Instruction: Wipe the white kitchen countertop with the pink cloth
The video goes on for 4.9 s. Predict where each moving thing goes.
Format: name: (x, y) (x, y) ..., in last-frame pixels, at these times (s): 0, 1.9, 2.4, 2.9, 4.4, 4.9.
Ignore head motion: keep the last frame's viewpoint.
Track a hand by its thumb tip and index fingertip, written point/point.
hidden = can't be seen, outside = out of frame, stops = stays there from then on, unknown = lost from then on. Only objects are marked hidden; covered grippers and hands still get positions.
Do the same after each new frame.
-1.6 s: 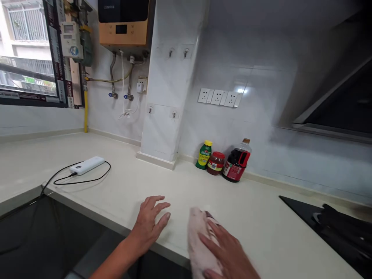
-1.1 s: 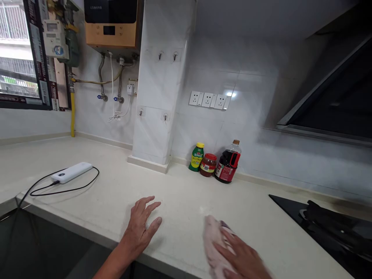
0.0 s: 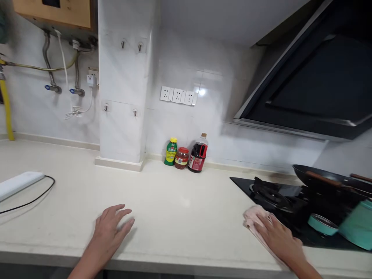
pink cloth with purple stripe: (260, 225) (331, 267) (256, 265) (231, 276) hidden (224, 255)
left hand: (130, 220)/(131, 212) (133, 221)/(132, 213) (136, 223)/(135, 213) (136, 226)/(136, 216) (129, 240)/(137, 225) (139, 225)/(142, 220)
right hand: (252, 230)/(249, 224) (315, 252)/(328, 249) (233, 253)/(264, 260) outside/(244, 277) unknown

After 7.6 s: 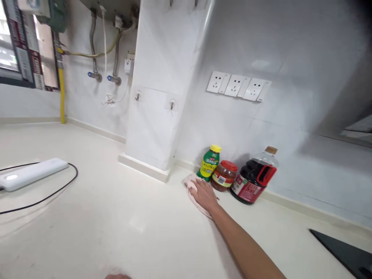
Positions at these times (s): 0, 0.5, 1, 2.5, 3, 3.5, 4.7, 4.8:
pink cloth with purple stripe: (196, 192) (178, 189) (147, 228) (163, 211) outside outside outside outside
right hand: (190, 191)/(192, 182) (169, 186)/(172, 179) (144, 233)/(140, 214) (150, 205)/(152, 193) (297, 256)/(299, 246) outside outside/(307, 266) outside

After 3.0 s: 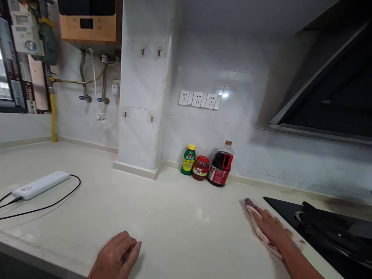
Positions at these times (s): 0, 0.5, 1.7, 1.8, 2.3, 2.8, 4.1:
pink cloth with purple stripe: (267, 229) (295, 267) (262, 237) (288, 250) outside (173, 242) hidden
left hand: (138, 243)/(135, 255) (140, 245)/(139, 253) (140, 243)/(140, 238) (140, 242)/(140, 237) (144, 244)/(144, 239) (138, 241)/(140, 232) (144, 240)/(141, 239)
right hand: (249, 214)/(253, 208) (271, 240)/(280, 234) (248, 228)/(253, 218) (270, 240)/(276, 229) outside (158, 255)/(161, 227) unknown

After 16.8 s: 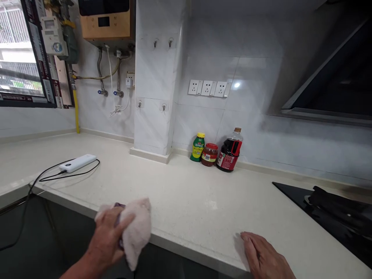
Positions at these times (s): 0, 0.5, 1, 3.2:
pink cloth with purple stripe: (131, 226) (224, 255) (216, 256) (198, 245)
left hand: (126, 237)/(133, 218) (235, 265)/(239, 254) (160, 218)/(168, 204) (152, 206)/(153, 198)

